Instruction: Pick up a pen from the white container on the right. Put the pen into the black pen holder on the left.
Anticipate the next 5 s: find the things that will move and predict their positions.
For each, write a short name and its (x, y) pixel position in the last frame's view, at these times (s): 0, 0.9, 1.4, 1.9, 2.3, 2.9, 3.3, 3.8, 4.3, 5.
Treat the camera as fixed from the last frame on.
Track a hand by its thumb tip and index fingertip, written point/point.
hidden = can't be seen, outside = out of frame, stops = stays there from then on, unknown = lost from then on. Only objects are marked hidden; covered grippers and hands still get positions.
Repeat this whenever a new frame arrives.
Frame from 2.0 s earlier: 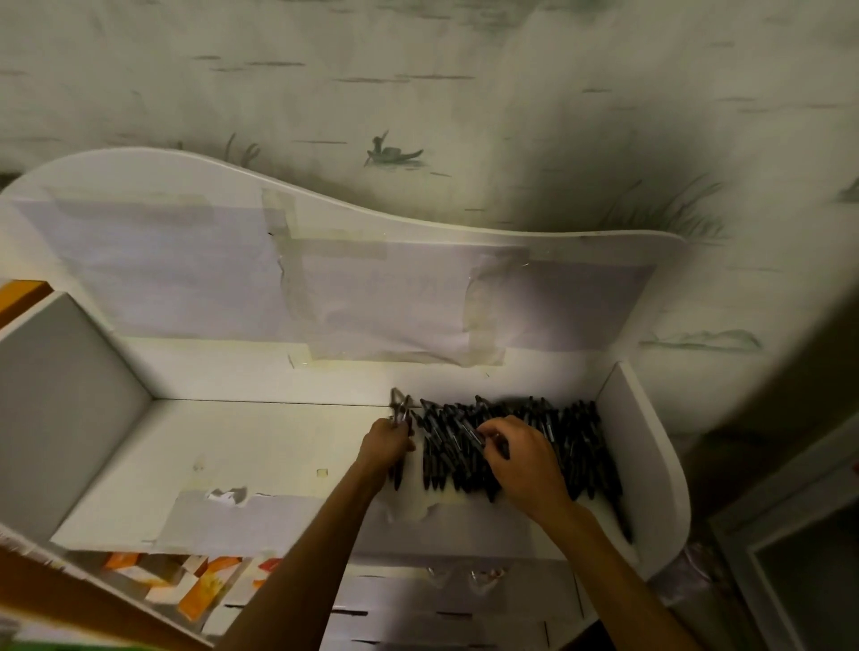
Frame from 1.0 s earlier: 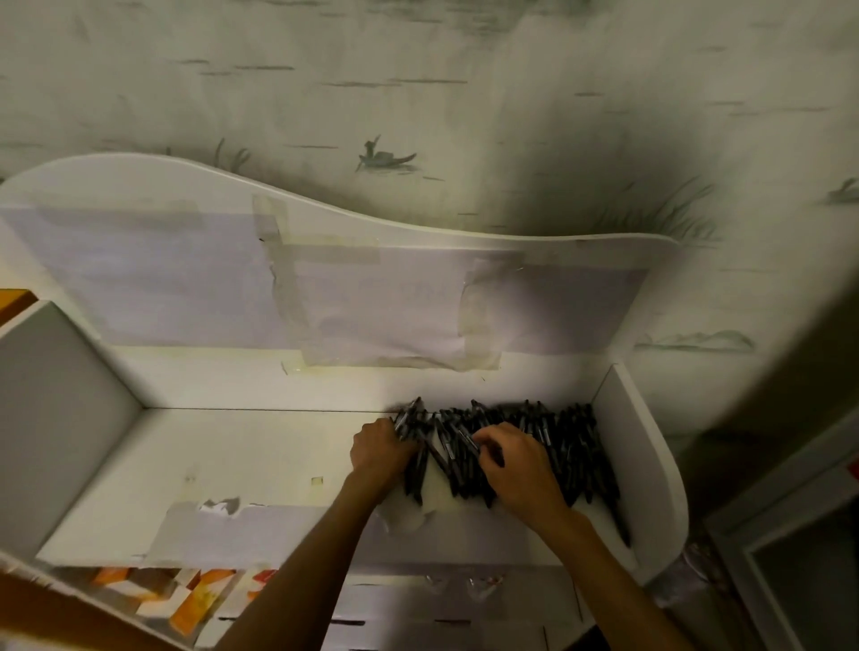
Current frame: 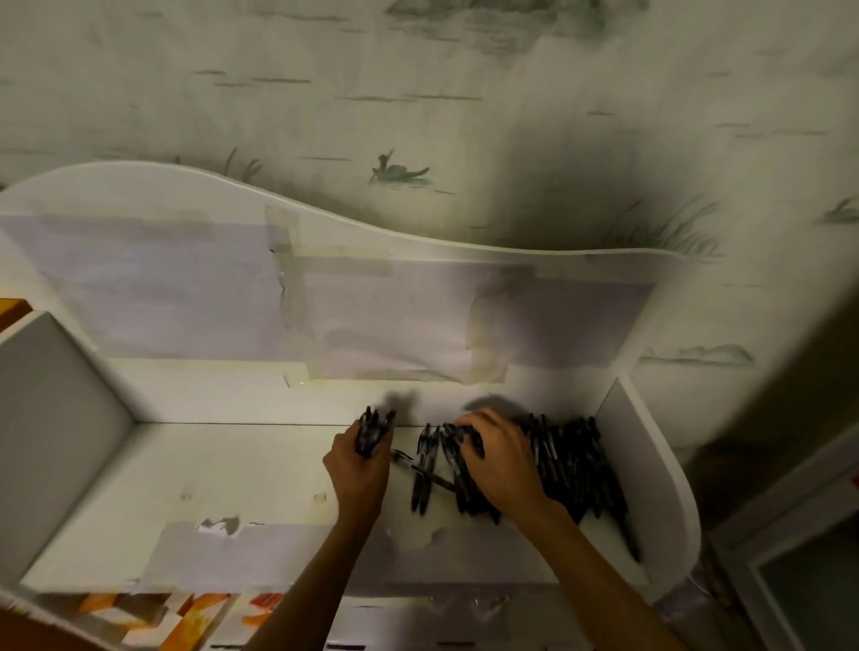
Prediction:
bunch of black pens: (372, 434) (356, 443) (291, 417) outside outside outside outside outside outside outside
left hand: (388, 426)/(385, 435) (378, 439)/(374, 441) (328, 437)/(304, 442) outside outside outside outside outside outside outside
right hand: (466, 433)/(458, 421) (461, 440)/(451, 428) (370, 430)/(360, 413) outside outside outside outside outside outside outside

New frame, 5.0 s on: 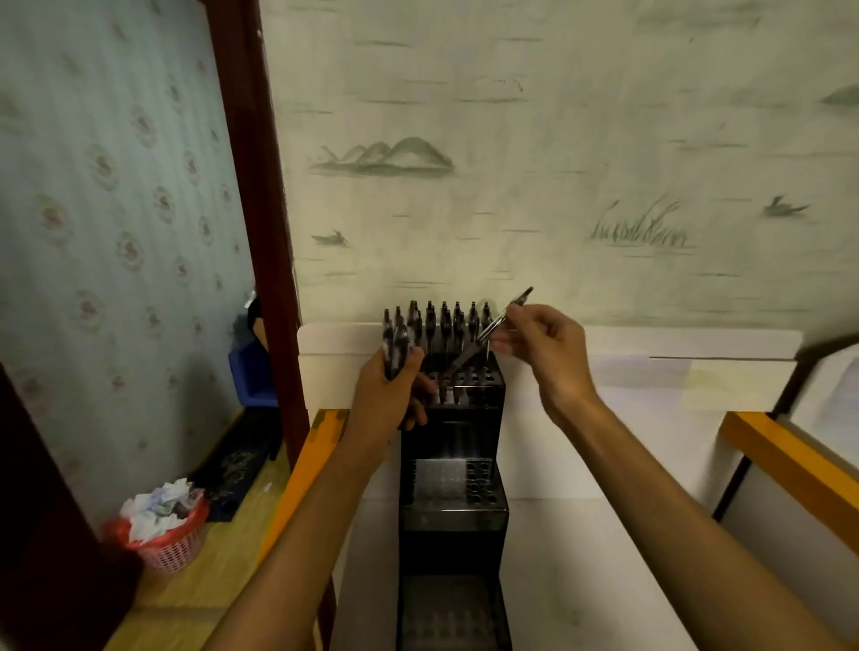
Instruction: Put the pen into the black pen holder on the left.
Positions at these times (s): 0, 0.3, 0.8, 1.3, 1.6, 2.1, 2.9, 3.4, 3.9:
bunch of black pens: (396, 352) (382, 352) (384, 349) (409, 350) (423, 350) (396, 350) (383, 350) (390, 353) (356, 356)
black pen: (490, 330) (492, 318) (474, 347) hidden hidden hidden hidden hidden hidden
black pen: hidden hidden (412, 332) (455, 339) (465, 340) (502, 319) (488, 344) hidden hidden
black pen: hidden hidden hidden hidden hidden hidden (416, 332) (430, 339) (438, 323)
left hand: (419, 346)/(421, 353) (403, 360)/(401, 377) (405, 352)/(413, 362) (437, 353)/(443, 354) (448, 353)/(456, 356) (407, 364)/(402, 369) (398, 354)/(411, 361) (408, 354)/(422, 355) (366, 360)/(367, 374)
right hand: (510, 310)/(504, 317) (499, 302)/(501, 304) (471, 337)/(479, 348) (472, 328)/(466, 327) (477, 327)/(468, 329) (512, 294)/(511, 292) (489, 333)/(491, 342) (444, 323)/(436, 328) (448, 300)/(445, 303)

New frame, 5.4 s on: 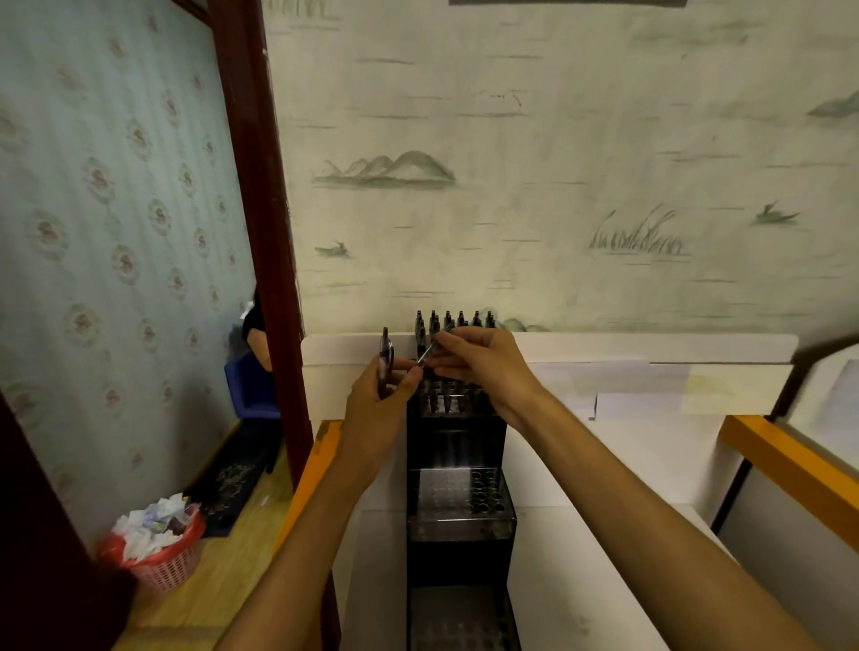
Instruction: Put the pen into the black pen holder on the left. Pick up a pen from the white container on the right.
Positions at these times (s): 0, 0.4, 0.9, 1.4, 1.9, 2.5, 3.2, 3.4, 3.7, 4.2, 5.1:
black pen: (428, 352) (459, 330) (435, 361) hidden hidden hidden hidden hidden hidden hidden hidden
black pen: hidden hidden hidden (415, 346) (442, 344) (456, 337) (461, 366) hidden hidden hidden hidden
left hand: (415, 368)/(415, 366) (381, 368)/(392, 381) (381, 362)/(393, 369) (411, 360)/(417, 372) (433, 365)/(440, 374) (415, 388)/(410, 376) (434, 383)/(429, 373) (486, 396)/(484, 384) (646, 440)/(644, 414) outside outside
right hand: (442, 335)/(431, 341) (469, 301)/(463, 305) (431, 345)/(438, 345) (437, 340)/(431, 340) (453, 331)/(446, 331) (460, 318)/(458, 316) (466, 365)/(465, 359) (518, 383)/(515, 377) (688, 443)/(680, 428) outside outside

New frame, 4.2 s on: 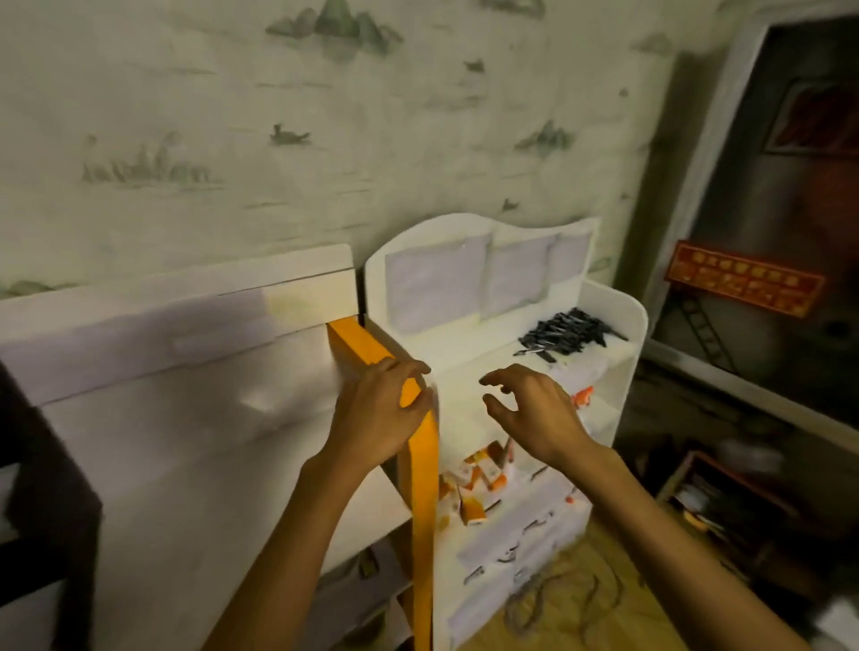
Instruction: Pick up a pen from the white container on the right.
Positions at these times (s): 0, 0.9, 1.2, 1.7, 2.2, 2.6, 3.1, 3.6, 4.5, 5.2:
bunch of black pens: hidden hidden hidden (543, 347) (538, 345) (522, 339) (540, 339) (542, 338) (527, 329) (510, 341)
left hand: (431, 386)/(428, 367) (552, 354)/(550, 351) (548, 363)/(546, 370) (543, 347)/(539, 360) (550, 348)/(532, 355) (531, 350)/(518, 352) (546, 346)/(542, 351) (548, 335)/(546, 347) (527, 327)/(535, 332) (518, 336)/(516, 351)
right hand: (485, 397)/(481, 380) (595, 354)/(588, 349) (584, 345)/(580, 339) (576, 336)/(571, 333) (581, 330)/(574, 326) (581, 330)/(573, 325) (577, 326)/(569, 322) (578, 326)/(570, 322) (567, 324)/(558, 322) (564, 324)/(555, 322)

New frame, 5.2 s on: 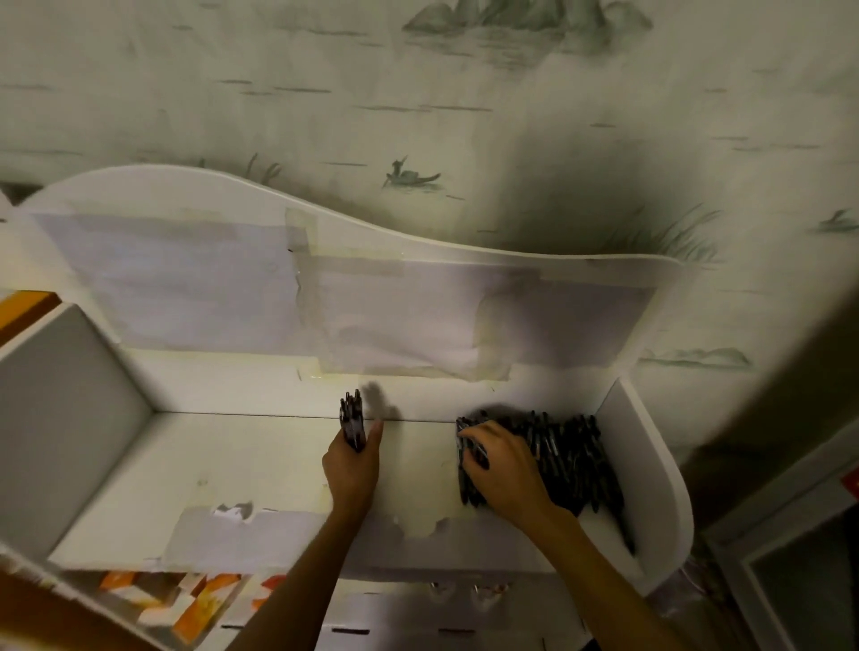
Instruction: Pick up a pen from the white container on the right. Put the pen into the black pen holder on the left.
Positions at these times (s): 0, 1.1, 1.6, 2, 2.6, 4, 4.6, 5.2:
bunch of black pens: (353, 423) outside outside outside outside outside outside outside
left hand: (377, 422)/(369, 441) outside outside outside outside outside outside outside
right hand: (467, 447)/(461, 432) outside outside outside outside outside outside outside

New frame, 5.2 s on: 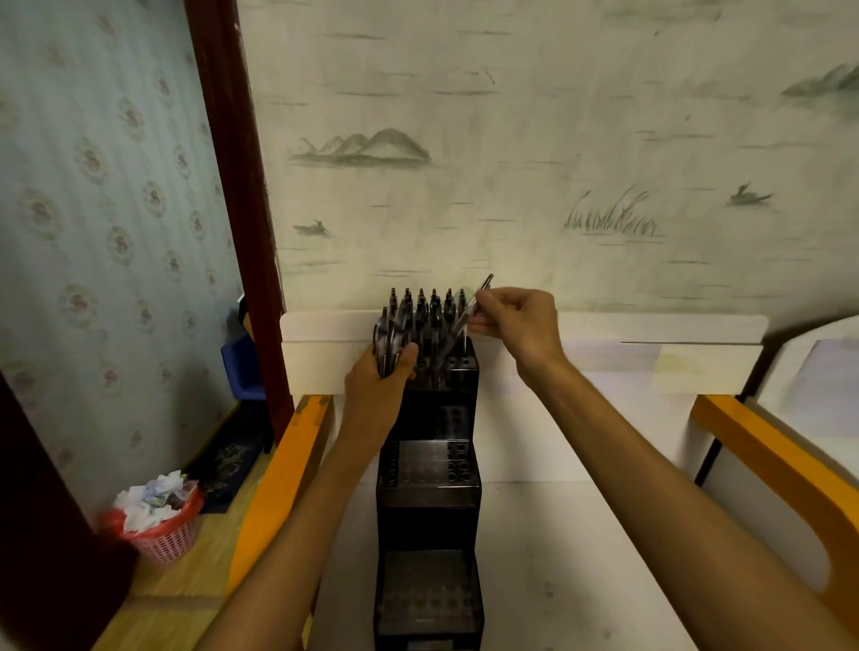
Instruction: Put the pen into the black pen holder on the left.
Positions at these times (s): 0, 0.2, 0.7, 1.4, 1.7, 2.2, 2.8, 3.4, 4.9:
bunch of black pens: (389, 346) (383, 345) (377, 349) (395, 350) (392, 340) (381, 336) (385, 342) (375, 354) (356, 378)
black pen: hidden hidden hidden (428, 337) (461, 315) (475, 310) (467, 336) hidden hidden
black pen: hidden hidden hidden hidden hidden hidden hidden (404, 350) (394, 428)
left hand: (410, 344)/(410, 354) (396, 361)/(404, 360) (396, 354)/(392, 363) (430, 349)/(424, 341) (410, 333)/(422, 346) (386, 335)/(404, 344) (386, 347)/(406, 352) (400, 363)/(401, 352) (354, 388)/(362, 389)
right hand: (479, 295)/(475, 303) (481, 287)/(477, 290) (454, 305)/(456, 315) (439, 323)/(438, 327) (480, 294)/(478, 302) (478, 285)/(481, 289) (463, 324)/(473, 343) (418, 328)/(417, 336) (392, 410)/(403, 427)

